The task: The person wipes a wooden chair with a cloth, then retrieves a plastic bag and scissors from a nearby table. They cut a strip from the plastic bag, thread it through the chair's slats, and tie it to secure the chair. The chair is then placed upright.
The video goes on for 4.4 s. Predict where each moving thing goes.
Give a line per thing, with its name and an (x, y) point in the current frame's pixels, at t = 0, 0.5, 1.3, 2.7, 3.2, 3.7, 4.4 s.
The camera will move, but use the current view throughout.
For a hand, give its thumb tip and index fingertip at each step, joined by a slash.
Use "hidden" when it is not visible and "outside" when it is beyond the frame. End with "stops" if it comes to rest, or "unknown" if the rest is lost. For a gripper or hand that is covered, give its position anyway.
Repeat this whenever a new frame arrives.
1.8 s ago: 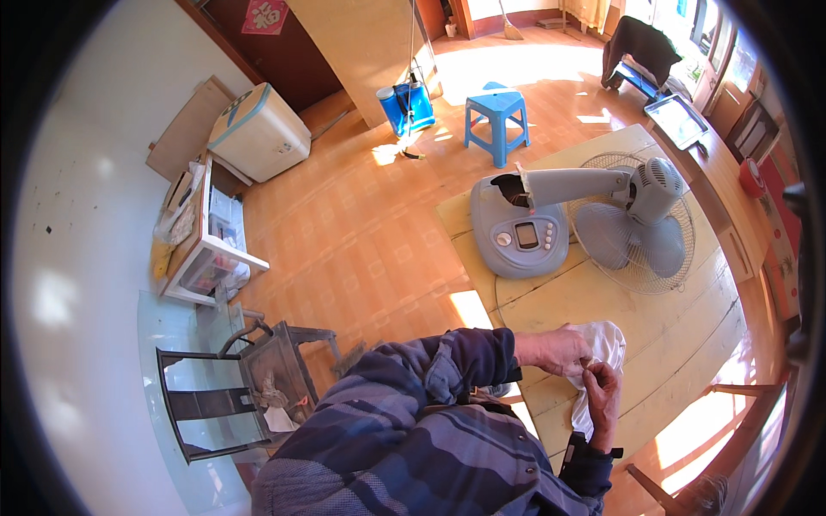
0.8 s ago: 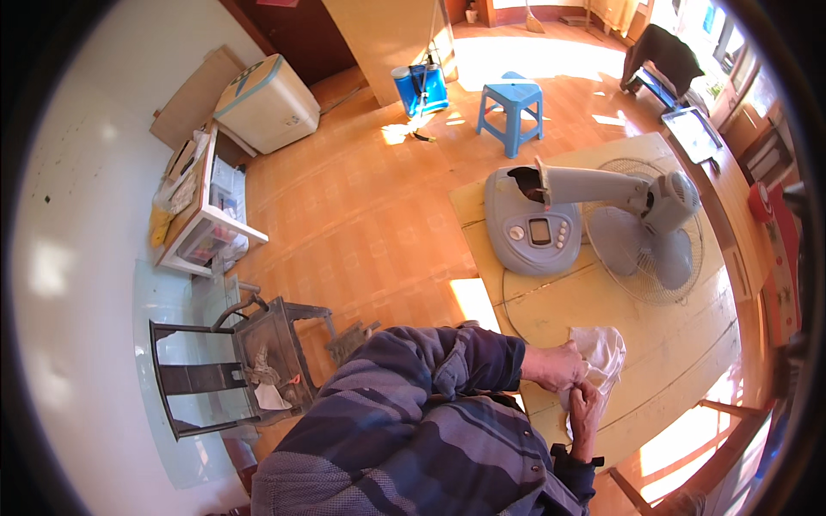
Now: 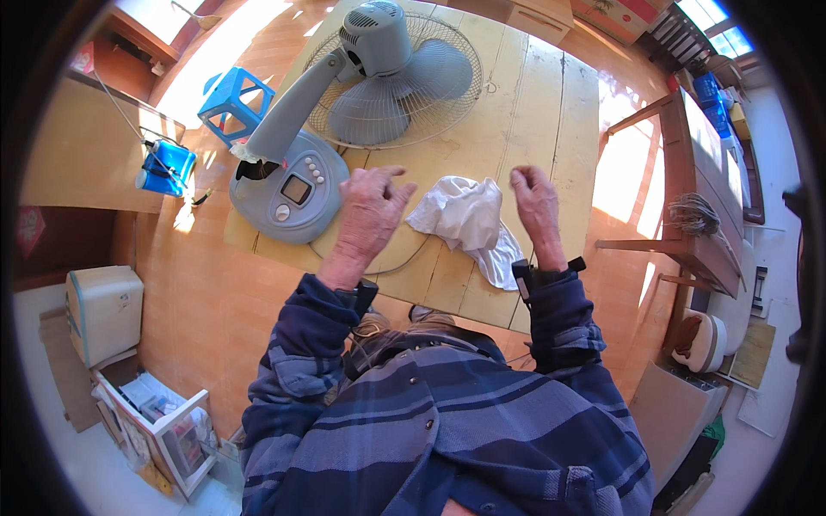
left hand: (410, 194)/(403, 180) (250, 347)/(246, 343) (232, 418)/(238, 419) (170, 405)/(170, 407) (159, 396)/(161, 394) (159, 420)/(160, 417) (128, 366)/(128, 361)
right hand: (513, 178)/(514, 179) (324, 304)/(330, 302) (165, 307)/(170, 306) (103, 307)/(106, 305) (93, 345)/(95, 342) (98, 372)/(99, 371) (100, 376)/(102, 372)

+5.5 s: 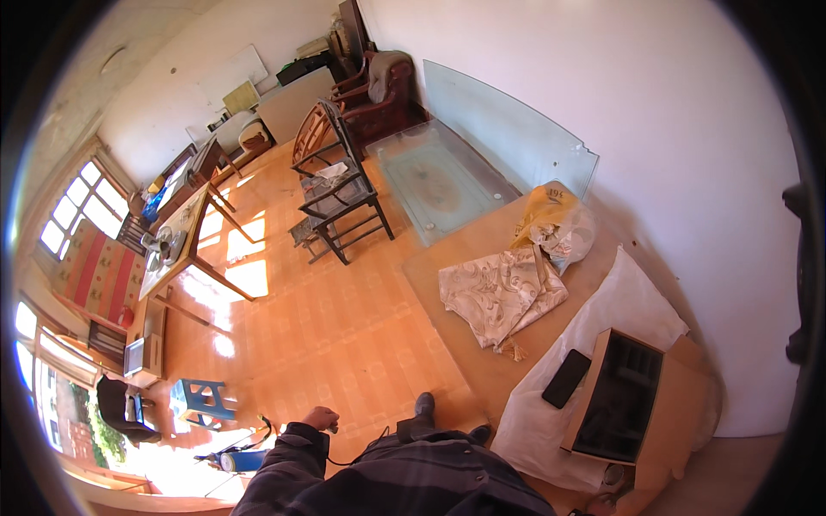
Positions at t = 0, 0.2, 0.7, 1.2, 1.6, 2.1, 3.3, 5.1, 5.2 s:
white cloth: hidden hidden hidden (187, 211) (187, 211) (187, 211) (187, 211) (171, 196) (173, 198)
metal scissors: (613, 479) (615, 475) (590, 434) (540, 361) (346, 247) (267, 227) (228, 182) (184, 174) (186, 175)
left hand: (338, 416)/(337, 420) (328, 422)/(328, 427) (314, 409)/(315, 412) (293, 384)/(295, 389) (265, 368)/(267, 370) (253, 381)/(256, 384) (198, 232)/(200, 236) (169, 209)/(168, 211) (172, 211)/(170, 213)
right hand: (607, 494)/(605, 500) (612, 488)/(610, 492) (602, 489)/(595, 492) (516, 363)/(522, 366) (347, 257)/(354, 260) (271, 238)/(280, 240) (230, 189)/(235, 192) (190, 181)/(191, 180) (192, 181)/(193, 181)

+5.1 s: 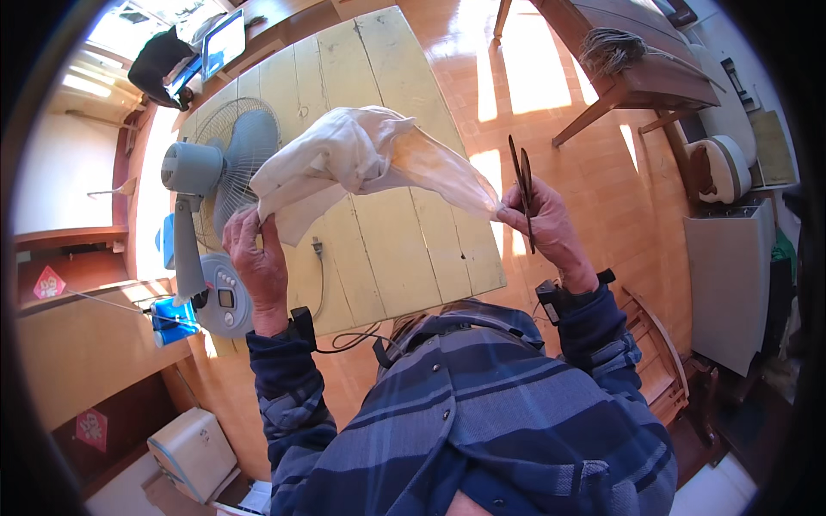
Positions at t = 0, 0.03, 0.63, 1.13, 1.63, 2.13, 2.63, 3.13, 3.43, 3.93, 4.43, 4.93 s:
white cloth: (361, 157) (365, 161) (395, 270) (408, 257) (351, 116) (357, 156) (408, 233) (406, 235) (394, 243) (398, 244) stops
metal scissors: (525, 196) (526, 202) (525, 236) (531, 215) (540, 42) (515, 135) (523, 214) (502, 222) (477, 264) (449, 324) (431, 368) (427, 363)
left hand: (276, 219)/(270, 211) (283, 228)/(278, 221) (380, 297)/(377, 284) (372, 250)/(364, 238) (203, 128)/(203, 137) (359, 254)/(343, 237) (403, 309)/(396, 302) (375, 282)/(370, 277) (365, 341)/(359, 338) (365, 344)/(363, 338) (368, 343)/(362, 336) (377, 322)/(381, 320)
right hand: (499, 213)/(510, 207) (501, 219)/(511, 213) (512, 250)/(520, 244) (516, 233)/(525, 226) (510, 54)/(518, 49) (509, 155)/(519, 151) (522, 226)/(532, 220) (496, 239)/(509, 233) (472, 280)/(487, 272) (439, 330)/(452, 340) (422, 372)/(436, 382) (419, 370)/(432, 378)

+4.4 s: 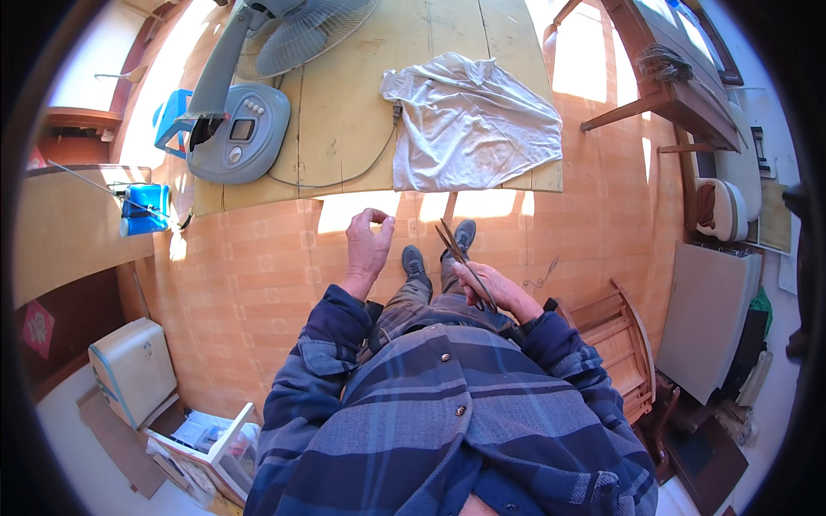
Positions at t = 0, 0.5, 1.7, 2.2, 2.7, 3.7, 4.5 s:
white cloth: (467, 126) (467, 127) (471, 128) (474, 128) (474, 128) (473, 121) (473, 100)
metal scissors: (465, 263) (460, 259) (437, 243) (448, 244) (446, 239) (494, 232) (480, 34)
left hand: (392, 224)/(385, 217) (409, 204)/(410, 205) (409, 215)/(411, 209) (400, 214)/(405, 212) (400, 216)/(405, 217) (397, 203)/(403, 207) (399, 174)/(398, 160)
right hand: (456, 263)/(463, 285) (452, 261)/(456, 281) (430, 242)/(432, 269) (440, 241)/(441, 267) (441, 234)/(441, 265) (488, 239)/(499, 256) (483, 45)/(492, 40)

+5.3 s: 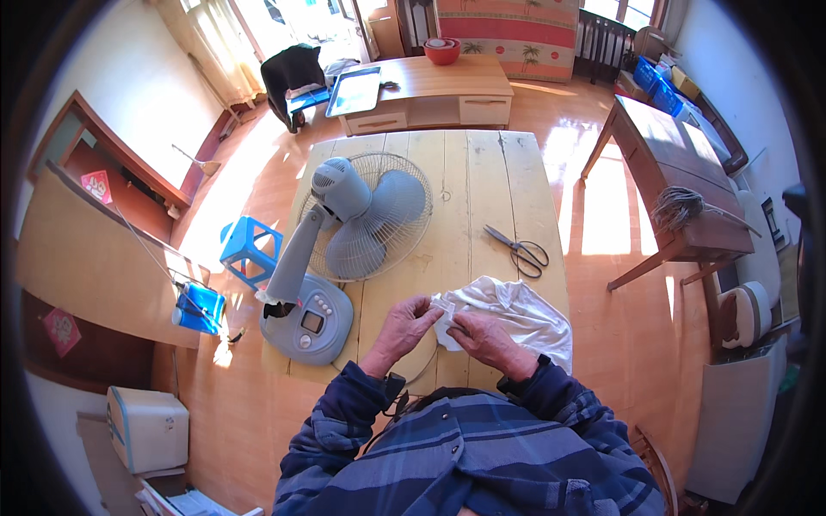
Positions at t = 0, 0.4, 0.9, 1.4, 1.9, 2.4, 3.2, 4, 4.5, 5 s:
white cloth: (519, 313) (503, 315) (499, 310) (582, 340) (637, 356) (696, 385) (599, 308) (544, 328) (529, 318) (527, 323)
thin white cloth strip: hidden hidden (412, 272) (389, 281) (373, 314) (122, 320) (336, 293) (422, 308) (435, 307) (435, 307)
left hand: (441, 311)/(435, 317) (440, 290)/(428, 295) (379, 229)/(372, 236) (259, 227)/(254, 236) (196, 259)/(195, 268) (132, 338)/(140, 347) (254, 234)/(266, 241) (509, 306)/(499, 314) (505, 301)/(498, 323) (497, 326)/(480, 338)
right hand: (450, 332)/(460, 330) (440, 327)/(454, 333) (503, 331)/(513, 345) (659, 331)/(653, 342) (700, 332)/(697, 337) (745, 366)/(742, 372) (636, 260)/(628, 273) (516, 289)/(515, 309) (510, 290)/(522, 291) (509, 292)/(515, 295)

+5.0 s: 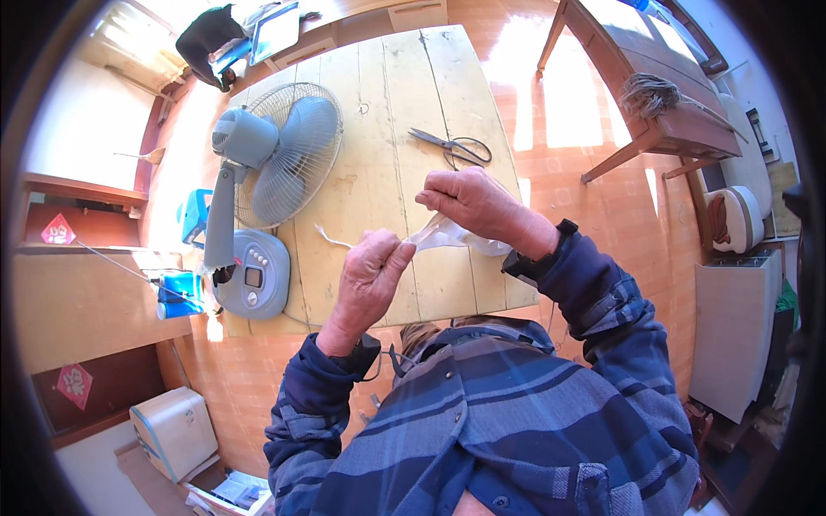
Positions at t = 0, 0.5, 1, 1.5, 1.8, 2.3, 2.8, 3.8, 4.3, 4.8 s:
white cloth: (452, 236) (431, 276) (496, 315) (459, 323) (431, 306) (416, 285) (417, 271) (454, 282) stops
thin white cloth strip: (333, 240) (329, 242) (366, 301) (383, 317) (361, 297) (359, 291) (360, 284) (385, 297) hidden hidden
left hand: (412, 247)/(396, 264) (413, 268)/(396, 280) (433, 393)/(404, 382) (393, 287)/(381, 303) (381, 243)/(375, 261) (365, 214)/(371, 238) (357, 192)/(369, 217) (425, 237)/(422, 239) (427, 257)/(432, 262) (425, 255)/(430, 278)
right hand: (420, 203)/(433, 205) (427, 272)/(444, 263) (464, 375)/(473, 361) (419, 294)/(432, 296) (413, 276)/(412, 282) (401, 243)/(399, 223) (407, 225)/(402, 217) (419, 231)/(431, 228) (409, 244)/(425, 238) (414, 208)/(432, 211)

